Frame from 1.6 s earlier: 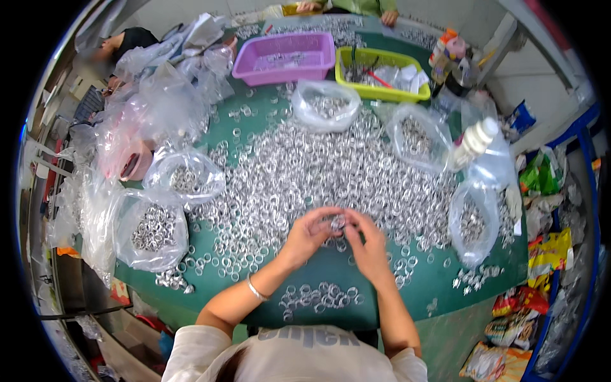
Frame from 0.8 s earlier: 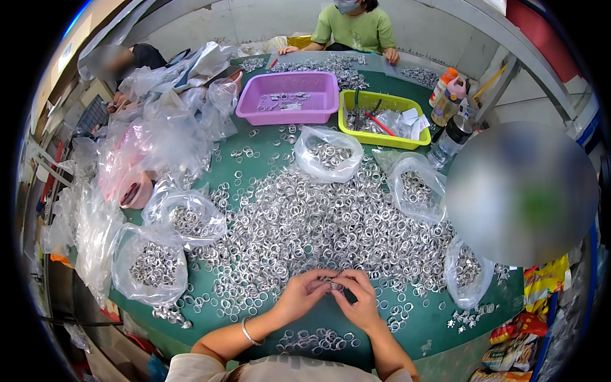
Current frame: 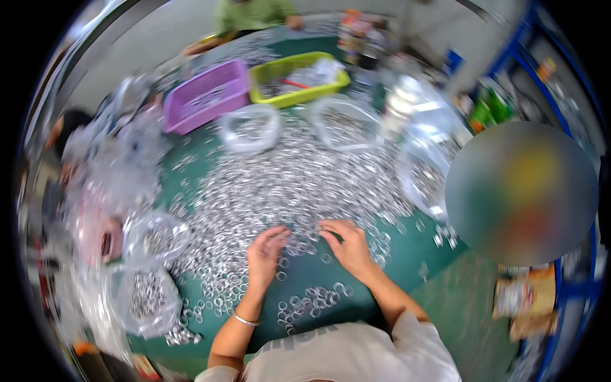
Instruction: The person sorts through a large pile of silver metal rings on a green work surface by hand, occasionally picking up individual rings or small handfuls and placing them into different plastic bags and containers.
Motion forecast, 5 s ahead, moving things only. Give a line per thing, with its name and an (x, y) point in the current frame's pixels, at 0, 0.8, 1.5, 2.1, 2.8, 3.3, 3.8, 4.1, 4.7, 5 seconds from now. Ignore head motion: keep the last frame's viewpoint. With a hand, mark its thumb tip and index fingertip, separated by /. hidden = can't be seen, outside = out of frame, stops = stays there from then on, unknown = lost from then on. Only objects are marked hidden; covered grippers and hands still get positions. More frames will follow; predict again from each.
small silver metal piece: (320, 229) (418, 232) hidden hidden hidden hidden hidden hidden hidden hidden
left hand: (279, 242)/(282, 227) (286, 239)/(287, 229) (245, 241)/(240, 227) (282, 262)/(278, 245) (284, 246)/(282, 230) (250, 255)/(247, 244) (269, 273)/(267, 262) (276, 266)/(272, 252) (290, 284)/(291, 276) (259, 272)/(259, 263)
right hand: (326, 233)/(326, 224) (417, 242)/(415, 235) (330, 251)/(326, 233) (329, 232)/(326, 226) (304, 250)/(298, 229) (333, 226)/(330, 223) (307, 238)/(307, 234) (305, 246)/(302, 238) (294, 248)/(291, 243) (319, 270)/(314, 265)

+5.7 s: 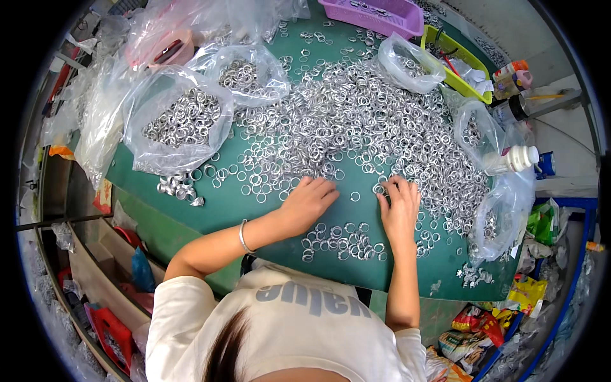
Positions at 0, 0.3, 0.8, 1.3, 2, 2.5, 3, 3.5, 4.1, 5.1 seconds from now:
left hand: (317, 206)/(336, 193) (325, 205)/(339, 192) (331, 192)/(341, 180) (371, 166)/(378, 168) (347, 180)/(357, 168) (344, 201)/(357, 190) (335, 195)/(348, 185) (355, 178)/(370, 168) (355, 185)/(359, 175) (348, 171)/(353, 161)
right hand: (380, 197)/(384, 186) (392, 201)/(396, 194) (368, 212)/(371, 203) (384, 208)/(386, 196) (378, 206)/(381, 206) (379, 216)/(382, 210) (378, 217)/(383, 208) (378, 187)/(385, 184) (370, 209)/(374, 204) (369, 224)/(373, 222)

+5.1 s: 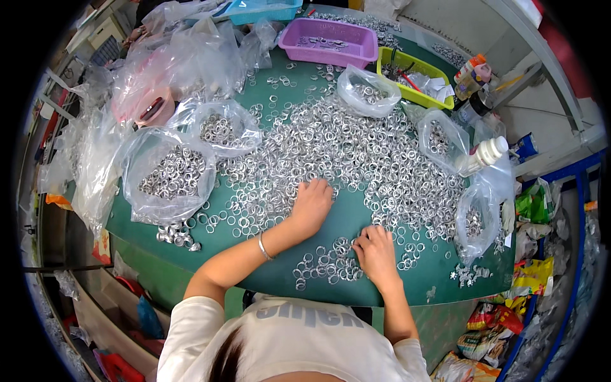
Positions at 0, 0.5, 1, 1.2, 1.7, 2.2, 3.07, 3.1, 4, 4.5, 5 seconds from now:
handful of silver rings: (329, 264) (329, 264) (329, 264) (329, 264) (329, 264) (329, 264) (344, 265) (341, 265) (330, 267) stops
left hand: (328, 202)/(331, 192) (334, 245)/(347, 241) (337, 241)/(353, 237) (338, 242)/(355, 236) (323, 240)/(336, 231) (316, 238)/(325, 226) (329, 266)/(335, 261) (328, 279)/(334, 274) (323, 276)/(339, 289) (334, 280)/(350, 293) (334, 278)/(356, 292)
right hand: (355, 248)/(358, 245) (375, 229)/(374, 224) (359, 254)/(357, 245) (366, 254)/(362, 245) (377, 263)/(375, 255) (365, 270)/(366, 256) (345, 269)/(353, 243) (345, 270)/(352, 244) (345, 278)/(360, 258) (344, 283)/(357, 261) (341, 290)/(353, 266)

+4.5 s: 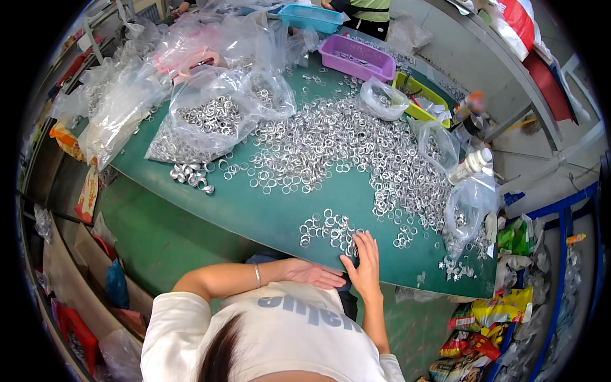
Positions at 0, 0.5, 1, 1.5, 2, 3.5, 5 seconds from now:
handful of silver rings: (333, 231) (329, 233) (327, 236) (322, 246) (309, 269) (297, 269) (227, 156)
left hand: (330, 258)/(342, 275) (331, 253)/(349, 271) (322, 246)/(342, 257) (322, 247)/(341, 265) (308, 249)/(323, 260) (301, 249)/(314, 259) (221, 145)/(233, 132)
right hand: (341, 257)/(356, 235) (337, 265)/(352, 240) (325, 281)/(332, 263) (340, 249)/(346, 231) (313, 294)/(311, 280) (297, 269)/(290, 257) (300, 245)/(295, 241)

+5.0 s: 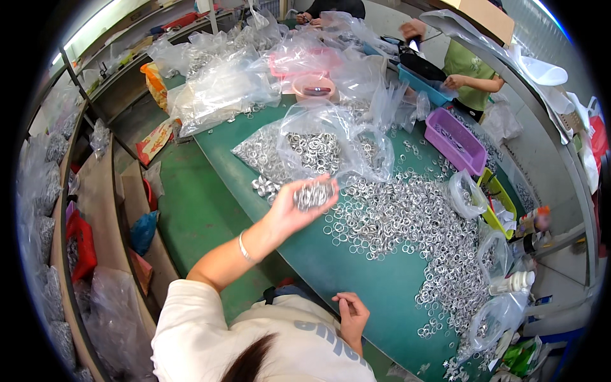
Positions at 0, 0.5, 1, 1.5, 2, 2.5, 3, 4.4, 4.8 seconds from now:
smartphone in red case: (316, 92) (316, 92) (316, 92) (318, 88) (331, 56) (430, 236) (430, 243) (406, 152) (333, 81)
handful of silver rings: (312, 196) (319, 154) hidden hidden hidden hidden hidden hidden hidden
left hand: (311, 184)/(325, 175) (306, 128)/(309, 131) (307, 92)/(307, 87) (312, 94)/(306, 93) (319, 44)/(317, 40) (391, 250)/(411, 249) (378, 272)/(404, 266) (380, 171)/(388, 166) (325, 81)/(327, 85)
right hand: (340, 300)/(337, 295) (346, 292)/(343, 288) (348, 282)/(347, 279) (343, 283)/(343, 278) (343, 279)/(343, 273) (442, 255)/(423, 216) (445, 260)/(428, 224) (424, 255)/(403, 234) (395, 261)/(389, 250)

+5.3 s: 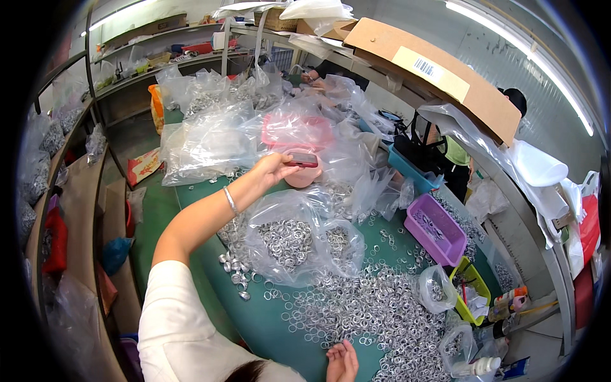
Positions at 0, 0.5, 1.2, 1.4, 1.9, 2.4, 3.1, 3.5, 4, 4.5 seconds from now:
smartphone in red case: (301, 159) (300, 164) (308, 167) (309, 168) (298, 161) (305, 166) (304, 172) stops
left hand: (291, 155)/(292, 159) (284, 156)/(287, 161) (295, 160)/(299, 164) (297, 157)/(300, 163) (280, 149)/(284, 157) (294, 157)/(294, 159) (275, 139)/(275, 143) (345, 263)/(362, 246) (338, 339)/(352, 325) (331, 356)/(346, 347)
right hand: (343, 354)/(342, 342) (340, 352)/(338, 341) (337, 350)/(334, 339) (337, 348)/(335, 338) (335, 350)/(333, 340) (335, 348)/(332, 337) (353, 345)/(353, 337) (393, 336)/(412, 331) (336, 357)/(353, 346) (358, 346)/(372, 336)

